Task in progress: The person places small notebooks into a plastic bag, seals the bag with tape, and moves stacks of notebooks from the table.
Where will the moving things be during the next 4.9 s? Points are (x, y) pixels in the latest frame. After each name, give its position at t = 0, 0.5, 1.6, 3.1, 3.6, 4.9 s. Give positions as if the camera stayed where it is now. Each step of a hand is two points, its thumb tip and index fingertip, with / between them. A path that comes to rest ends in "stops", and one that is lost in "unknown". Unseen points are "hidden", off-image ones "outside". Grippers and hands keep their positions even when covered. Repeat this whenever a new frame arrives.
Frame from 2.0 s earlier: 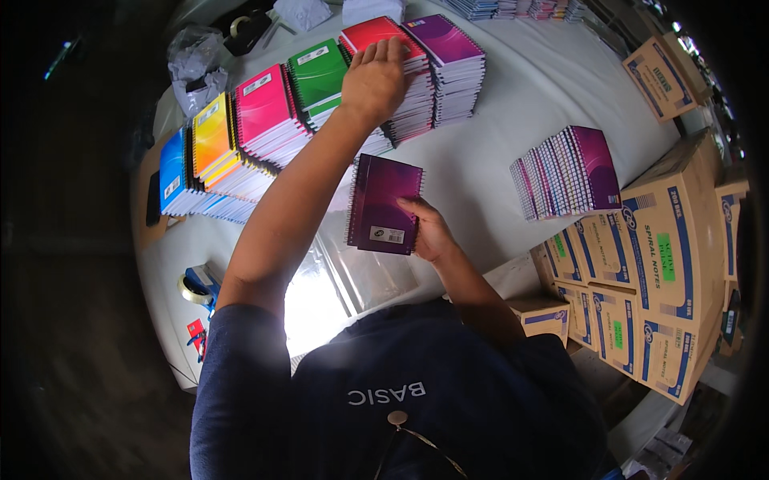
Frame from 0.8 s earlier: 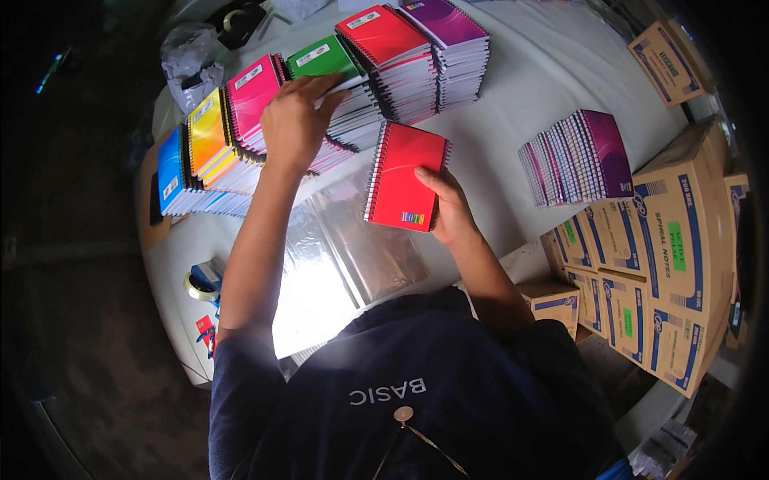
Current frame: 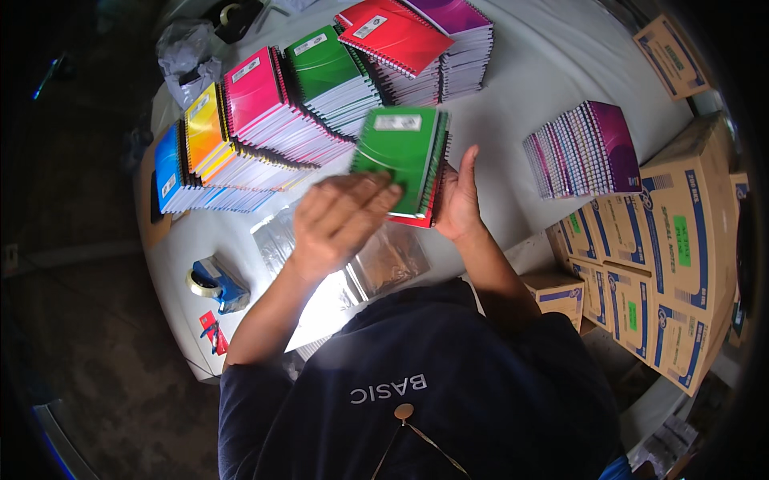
bundle of small spiral notebooks: (402, 166) (389, 186) (371, 214) (355, 251) (332, 231) (330, 241)
left hand: (385, 207)/(386, 181) (278, 112)/(265, 87) (227, 150)/(207, 126) (357, 271)/(331, 237) (222, 196)/(182, 183) (346, 271)/(328, 241)
right hand: (439, 152)/(410, 145) (405, 171)/(386, 166) (376, 198)/(364, 190) (355, 279)/(351, 229) (333, 233)/(325, 216) (352, 266)/(351, 228)

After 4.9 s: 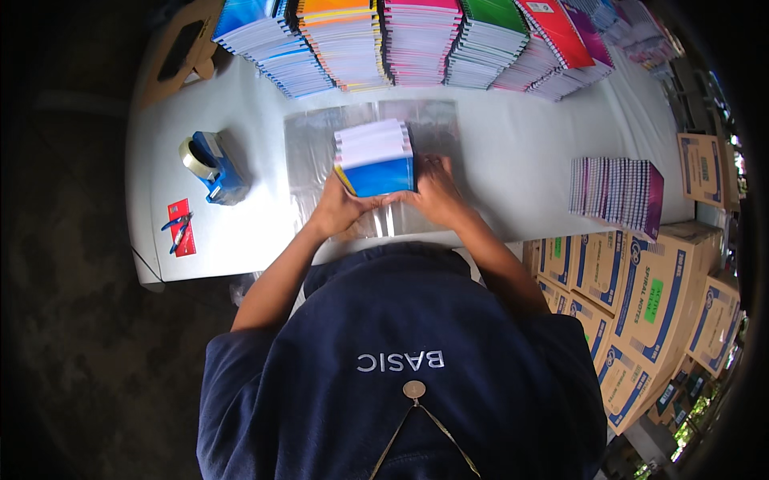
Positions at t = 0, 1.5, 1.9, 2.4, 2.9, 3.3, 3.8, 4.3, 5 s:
left hand: (386, 199)/(372, 162) (358, 164)/(338, 128) (322, 174)/(295, 161) (326, 173)/(304, 155) (341, 218)/(367, 239) (330, 221)/(331, 224) (345, 174)/(336, 183) (382, 179)/(376, 160) (349, 99)/(329, 82)
right hand: (388, 196)/(401, 158) (396, 165)/(406, 135) (448, 170)/(459, 154) (445, 155)/(452, 149) (443, 196)/(446, 211) (447, 202)/(446, 216) (425, 164)/(434, 171) (383, 172)/(388, 180) (375, 174)/(385, 172)

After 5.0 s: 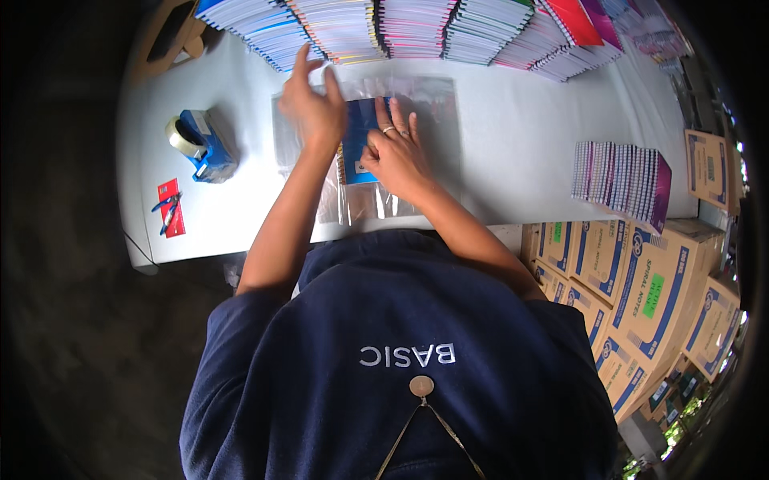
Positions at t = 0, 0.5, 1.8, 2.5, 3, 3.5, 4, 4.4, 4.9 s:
bundle of small spiral notebooks: (367, 140) (364, 143) (369, 141) (367, 145) (361, 140) (352, 129) stops
clear plastic wrapping sheet: (370, 150) (365, 150) (372, 145) (368, 149) (361, 134) (353, 129) stops
left hand: (340, 72)/(319, 55) (366, 153)/(357, 108) (193, 161)/(205, 160) (378, 127)/(351, 139) (350, 135)/(323, 106) (353, 152)/(338, 125) (358, 144)/(304, 84) (350, 135)/(355, 120) (193, 155)/(199, 160)
right hand: (366, 149)/(378, 148) (361, 150)/(372, 149) (377, 154)/(363, 122) (371, 159)/(355, 109) (374, 123)/(392, 91) (363, 120)/(371, 91) (359, 163)/(349, 129) (364, 148)/(374, 117) (361, 146)/(365, 118)

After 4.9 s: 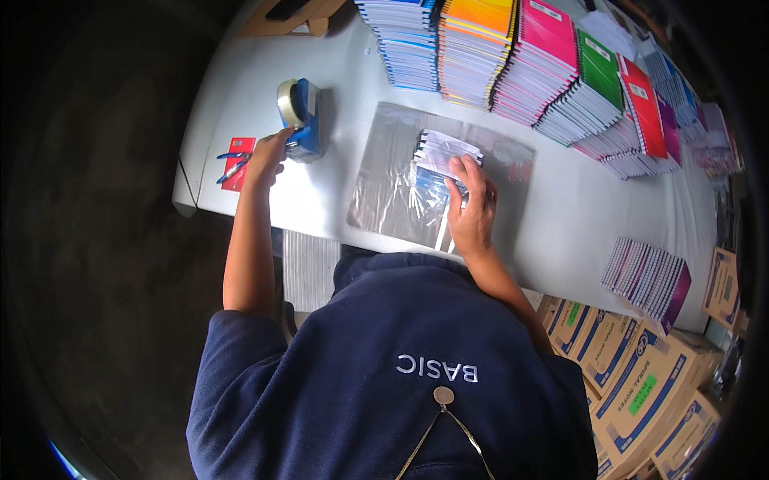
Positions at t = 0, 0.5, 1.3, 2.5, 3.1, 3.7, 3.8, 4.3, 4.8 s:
bundle of small spiral notebooks: (447, 160) (444, 161) (433, 165) (458, 145) (442, 145) (446, 144) stops
clear plastic wrapping sheet: (447, 162) (445, 163) (432, 167) (458, 145) (442, 145) (443, 143) (445, 143) stops
left hand: (285, 124)/(285, 131) (260, 152)/(260, 161) (425, 197)/(411, 209) (448, 168)/(439, 117) (436, 154)/(418, 110) (425, 155)/(413, 134) (425, 161)/(419, 137) (471, 190)/(431, 117) (462, 124)/(460, 114)
right hand: (449, 180)/(465, 158) (448, 182)/(457, 158) (434, 180)/(435, 139) (449, 174)/(486, 124) (525, 126)/(519, 93) (454, 139)/(472, 122) (457, 135)/(471, 120) (444, 170)/(472, 136) (442, 167)/(444, 142)

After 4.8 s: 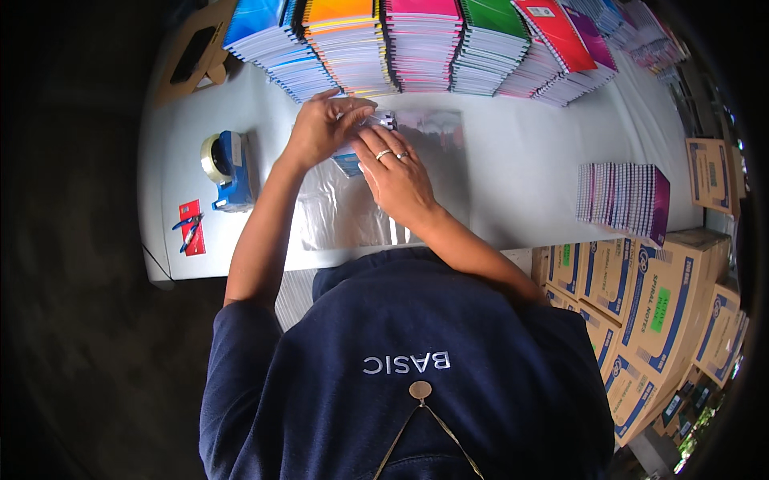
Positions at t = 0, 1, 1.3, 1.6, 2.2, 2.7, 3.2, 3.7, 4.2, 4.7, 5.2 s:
bundle of small spiral notebooks: (364, 140) (353, 141) (350, 144) (354, 142) (354, 147) (389, 155) (687, 227) (677, 214) (670, 208) stops
clear plastic wrapping sheet: (364, 138) (353, 141) (350, 144) (354, 142) (354, 147) (389, 155) (687, 227) (677, 214) (670, 208) stops
left hand: (369, 118)/(366, 108) (215, 187)/(226, 192) (215, 225)/(227, 229) (225, 154)/(246, 161) (365, 166)/(368, 192) (355, 192)/(359, 144) (649, 191)/(683, 181) (666, 162)/(654, 164) (652, 143)/(644, 151) (611, 140)/(605, 158) (579, 147)/(599, 123)
right hand: (365, 167)/(357, 142) (376, 152)/(375, 128) (374, 152)/(375, 130) (376, 153)/(377, 130) (378, 163)/(354, 142) (403, 179)/(407, 118) (655, 248)/(680, 234) (672, 255)/(663, 228) (668, 260)/(665, 229) (630, 235)/(627, 215) (611, 253)/(606, 248)

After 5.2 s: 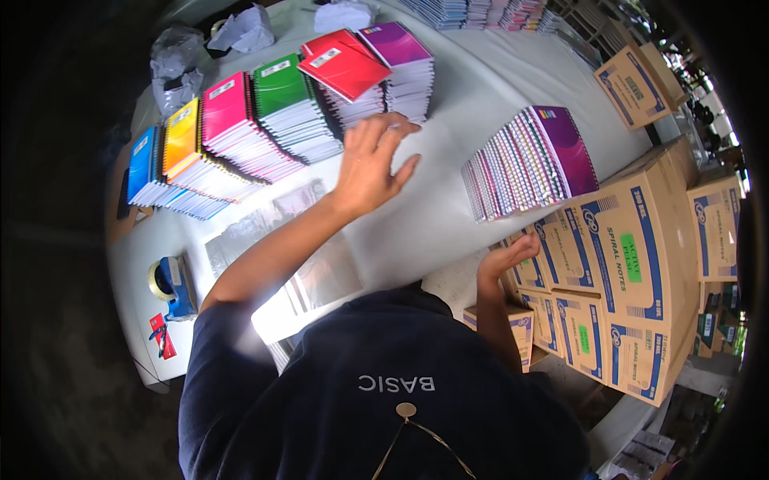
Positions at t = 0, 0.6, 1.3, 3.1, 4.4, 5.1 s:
bundle of small spiral notebooks: (394, 43) (394, 43) (401, 39) (386, 166) (358, 208) (350, 215)
red spiral notebook: (345, 68) (330, 52) (325, 49) (384, 171) (349, 231) (353, 256)
left hand: (412, 159)/(413, 125) (353, 103)/(350, 73) (383, 65)/(387, 49) (284, 104)/(280, 92) (246, 132)/(236, 111) (290, 198)/(287, 193)
right hand: (531, 237)/(529, 233) outside (326, 372)/(264, 307) (393, 169)/(382, 157) (380, 191)/(353, 196) (375, 182)/(341, 199)

